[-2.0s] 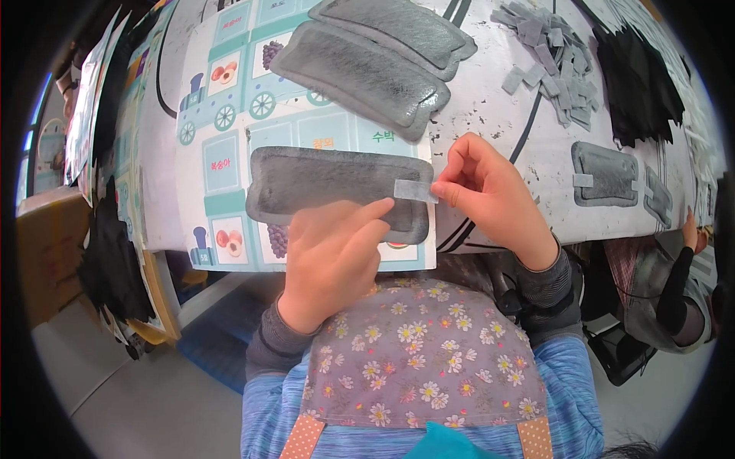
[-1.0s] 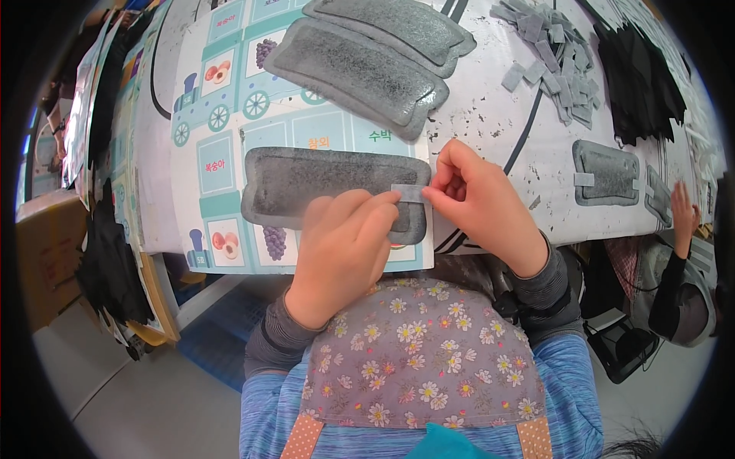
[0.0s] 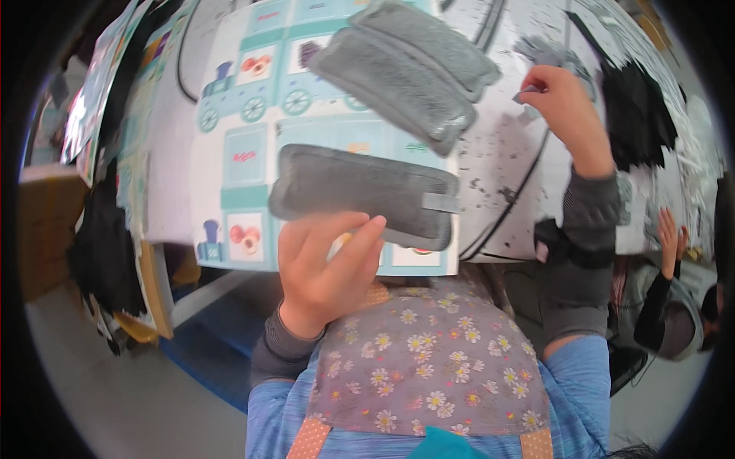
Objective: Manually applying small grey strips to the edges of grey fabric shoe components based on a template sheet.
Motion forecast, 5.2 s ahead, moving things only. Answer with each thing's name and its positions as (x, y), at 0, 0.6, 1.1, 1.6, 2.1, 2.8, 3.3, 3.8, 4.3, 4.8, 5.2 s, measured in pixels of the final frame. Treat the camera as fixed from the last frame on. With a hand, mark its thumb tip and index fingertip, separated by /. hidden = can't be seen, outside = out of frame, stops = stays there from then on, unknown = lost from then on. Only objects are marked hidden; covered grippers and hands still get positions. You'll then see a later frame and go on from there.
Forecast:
small grey strip: (525, 94) (249, 184) (270, 166) (291, 169) (296, 170) stops
small grey strip: (528, 115) (528, 115) (528, 115) (528, 115) (528, 115) (528, 115) (528, 115) (528, 115) (507, 96) (466, 121) (455, 135)
left hand: (367, 237)/(381, 221) (262, 195)/(258, 171) (257, 171)/(266, 167) (259, 188)/(263, 174) (261, 196)/(271, 173) (263, 196)/(275, 175) (292, 197)/(300, 171) (291, 205)/(299, 174) (285, 237)/(290, 190) (365, 165)/(399, 140) (400, 152)/(442, 125)
right hand: (523, 97)/(526, 91) (266, 178)/(264, 169) (287, 161)/(293, 160) (300, 162)/(303, 153) (306, 160)/(310, 146) (308, 158)/(313, 144) (349, 122)/(364, 110) (546, 101)/(547, 89) (514, 106)/(517, 102) (477, 129)/(483, 128) (461, 145)/(479, 146)

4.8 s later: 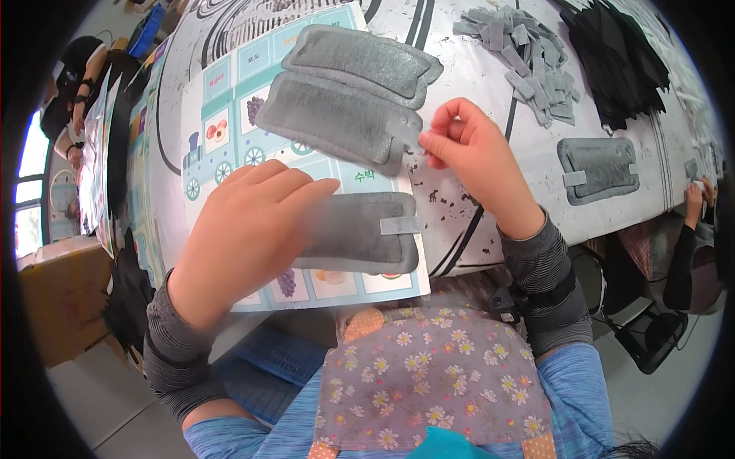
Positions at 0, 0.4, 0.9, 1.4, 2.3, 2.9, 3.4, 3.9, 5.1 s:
small grey strip: (405, 134) (395, 153) (398, 148) stops
small grey strip: hidden hidden hidden hidden (514, 87) (445, 47) (268, 109) (274, 99) (282, 111)
small grey strip: hidden hidden hidden hidden hidden (445, 50) (293, 76) (461, 84) (434, 104)
left hand: (306, 213)/(328, 182) (345, 186)/(379, 148) (351, 175)/(384, 143) (353, 178)/(381, 147) (318, 184)/(347, 151) (258, 164)/(269, 144) (255, 108)/(261, 85) (255, 89)/(260, 92) (272, 102)/(269, 111)
right hand: (423, 138)/(432, 134) (413, 159)/(433, 153) (414, 153)/(433, 148) (407, 157)/(430, 150) (518, 96)/(523, 85) (462, 68)/(470, 66) (311, 96)/(335, 91) (462, 99)/(472, 104) (438, 119)/(452, 122)

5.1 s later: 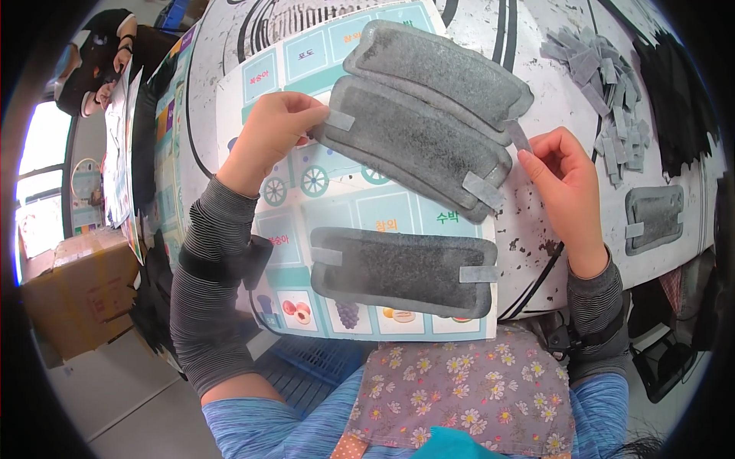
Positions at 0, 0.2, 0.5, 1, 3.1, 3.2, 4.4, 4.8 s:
small grey strip: (518, 137) (517, 137) (516, 138) (514, 141) hidden hidden (503, 112) (506, 119)
left hand: (326, 108)/(322, 117) (325, 109)/(322, 118) (325, 111)/(318, 113) (306, 117)/(307, 111) (300, 103)/(300, 98) (312, 111)/(306, 96) (455, 118)/(479, 116) (468, 121)/(494, 114)
right hand: (521, 155)/(534, 160) (520, 155)/(533, 161) (519, 157)/(533, 162) (518, 161)/(532, 164) (517, 184)/(520, 175) (553, 151)/(546, 143) (511, 113)/(526, 108) (514, 116)/(533, 107)

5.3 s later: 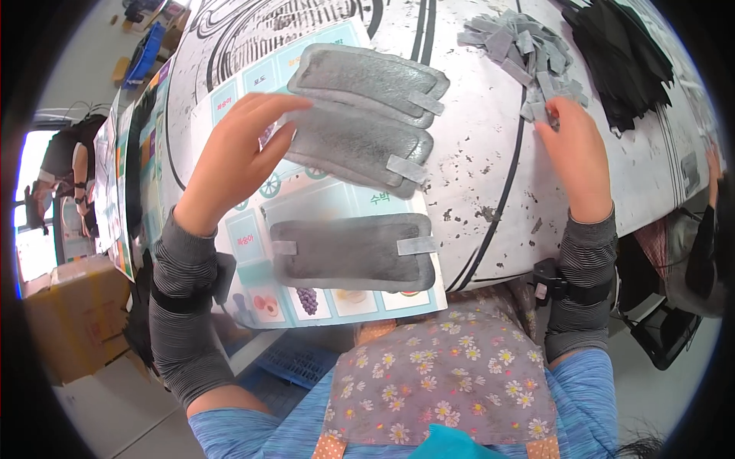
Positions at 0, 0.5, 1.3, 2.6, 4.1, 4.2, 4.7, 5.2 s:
small grey strip: (542, 114) (386, 62) (301, 65) (316, 74) (302, 74) stops
left hand: (288, 126)/(308, 103) (303, 122)/(310, 106) (293, 63)/(294, 70) (312, 68)/(306, 64) (285, 146)/(285, 143) (284, 148)/(283, 144) stops
right hand: (541, 119)/(547, 107) (409, 66)/(403, 51) (304, 61)/(310, 50) (314, 53)/(316, 49) (438, 202)/(431, 194) (437, 202)/(432, 196) (435, 202)/(435, 200) (436, 203)/(436, 201)

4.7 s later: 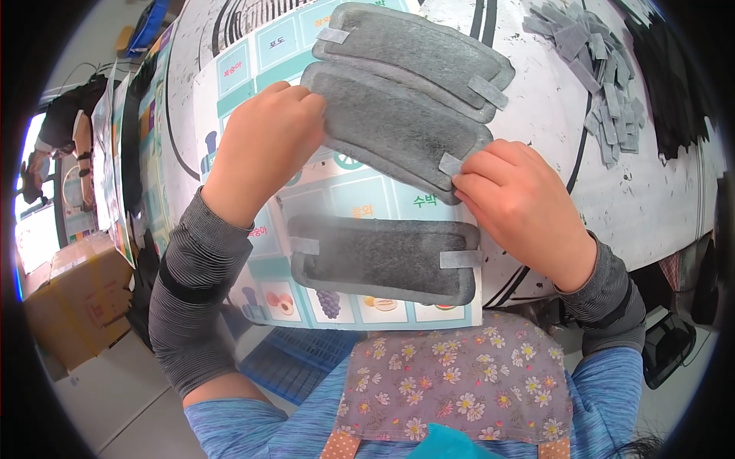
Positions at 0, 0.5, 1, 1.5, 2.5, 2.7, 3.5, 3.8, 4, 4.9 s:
small grey strip: hidden hidden hidden hidden (309, 112) (310, 112) (300, 105) (310, 110) (305, 109) (212, 85)
left hand: (304, 121)/(304, 118) (305, 122)/(303, 120) (304, 128)/(307, 129) (309, 119)/(306, 118) (307, 117)/(302, 111) (307, 119)/(303, 113) (295, 113)/(291, 114) (313, 119)/(303, 110) (305, 117)/(295, 111) (210, 85)/(200, 90)
right hand: (479, 199)/(479, 197) (480, 200)/(480, 198) (477, 203)/(480, 201) (476, 202)/(479, 200) (477, 205)/(477, 205) (475, 205)/(477, 205) (466, 213)/(468, 200) (466, 214)/(470, 202) (465, 214)/(469, 202) (472, 205)/(474, 204)

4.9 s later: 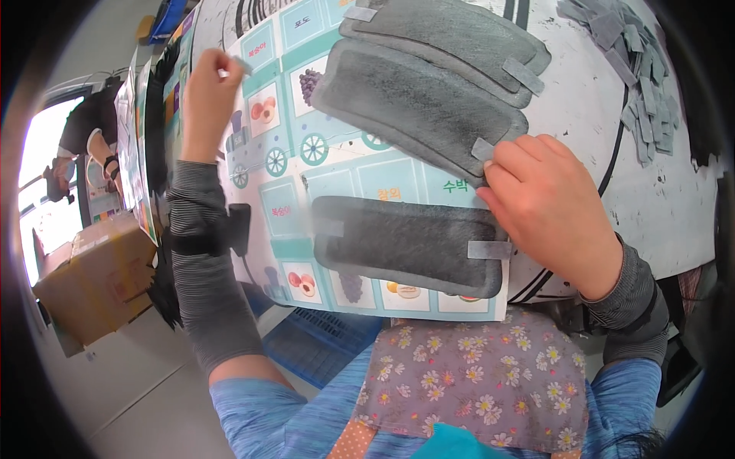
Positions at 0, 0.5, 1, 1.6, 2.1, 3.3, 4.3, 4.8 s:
small grey strip: (240, 65) (308, 75) (324, 81) (328, 82) (332, 80) (336, 85) stops
left hand: (238, 65)/(228, 70) (301, 96)/(305, 88) (315, 108)/(321, 100) (320, 108)/(324, 99) (319, 103)/(326, 96) (332, 130)/(337, 93) (333, 136)/(342, 90) (342, 121)/(342, 86)
right hand: (503, 194)/(506, 193) (499, 202)/(510, 195) (498, 219)/(501, 198) (498, 219)/(501, 199) unknown

